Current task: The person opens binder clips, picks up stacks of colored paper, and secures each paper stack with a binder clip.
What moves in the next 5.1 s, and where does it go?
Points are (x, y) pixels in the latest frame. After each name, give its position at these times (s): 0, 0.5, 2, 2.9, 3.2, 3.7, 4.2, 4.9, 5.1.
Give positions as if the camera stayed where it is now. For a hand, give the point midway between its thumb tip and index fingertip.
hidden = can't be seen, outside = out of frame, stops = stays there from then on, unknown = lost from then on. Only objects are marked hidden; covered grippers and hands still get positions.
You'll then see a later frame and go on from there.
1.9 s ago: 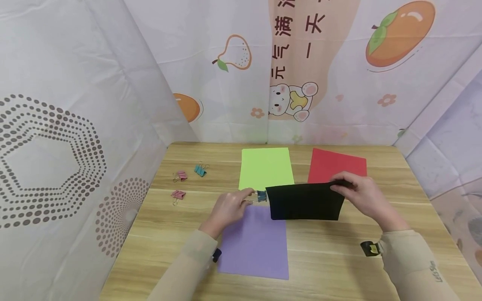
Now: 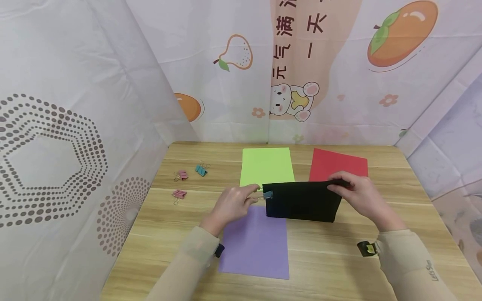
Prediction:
teal binder clip: (267, 195) (268, 196) (274, 200) (278, 211) (279, 214) (284, 215) (290, 217) (298, 219) (299, 218)
black paper stack: (302, 201) (302, 201) (309, 211) (314, 229) (317, 232) (321, 234) (326, 238) (333, 241) (334, 241)
left hand: (257, 196) (259, 197) (266, 201) (271, 213) (270, 215) (263, 214) (254, 210) (233, 204) (228, 202)
right hand: (329, 187) (329, 188) (333, 190) (332, 203) (332, 205) (336, 208) (339, 211) (345, 209) (347, 210)

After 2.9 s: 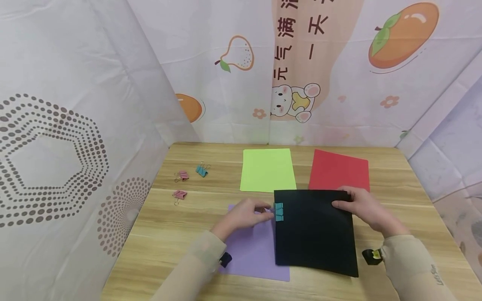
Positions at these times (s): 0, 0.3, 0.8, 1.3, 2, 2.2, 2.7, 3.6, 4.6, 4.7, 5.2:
teal binder clip: (279, 212) (280, 215) (284, 216) (290, 218) (298, 220) stops
black paper stack: (315, 230) (318, 233) (321, 235) (326, 239) (334, 242) stops
left hand: (271, 214) (270, 216) (264, 215) (254, 211) (234, 205) (229, 203) (217, 198) (203, 193) (187, 191) (186, 192) (179, 191)
right hand: (332, 204) (333, 206) (337, 209) (339, 212) (346, 210) (347, 211) (352, 211) (341, 211) (340, 218) stops

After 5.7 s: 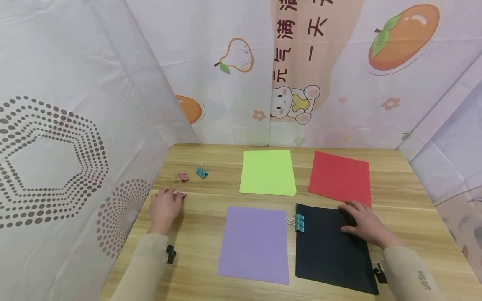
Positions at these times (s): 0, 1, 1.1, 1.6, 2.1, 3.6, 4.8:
left hand: (173, 193) (172, 198) (172, 198) (170, 199) (169, 201) (172, 204) (175, 207)

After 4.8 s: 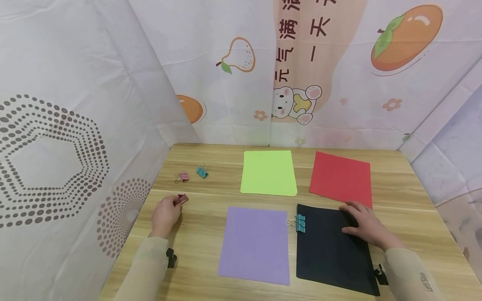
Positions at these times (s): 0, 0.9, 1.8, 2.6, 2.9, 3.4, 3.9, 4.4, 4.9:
left hand: (175, 207) (180, 205) (182, 204) (178, 197) (178, 197) (178, 198) (179, 200) stops

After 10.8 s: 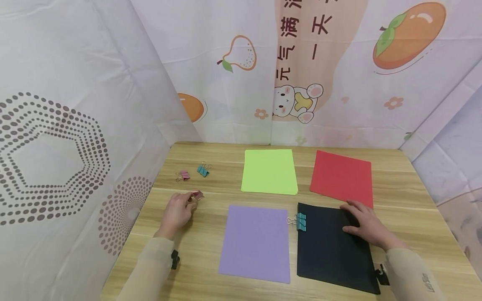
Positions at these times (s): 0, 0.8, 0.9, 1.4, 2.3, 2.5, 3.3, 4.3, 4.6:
pink binder clip: (198, 195) (201, 196) (202, 196) (206, 198) (207, 199) (208, 199) stops
left hand: (191, 201) (194, 200) (195, 201) (198, 203) (200, 204) (200, 204) (202, 206) stops
right hand: (342, 221) (332, 209) (327, 207) (296, 209) (276, 221) (278, 223) (277, 230) (277, 229) (278, 222)

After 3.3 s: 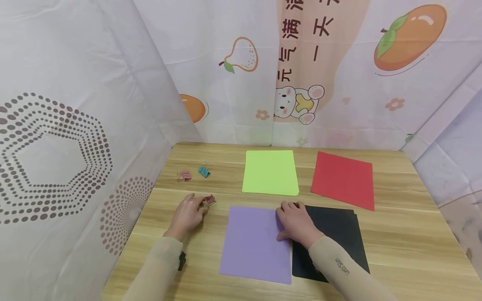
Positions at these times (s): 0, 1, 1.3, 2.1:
right hand: (278, 231) (278, 230) (279, 223) (286, 214)

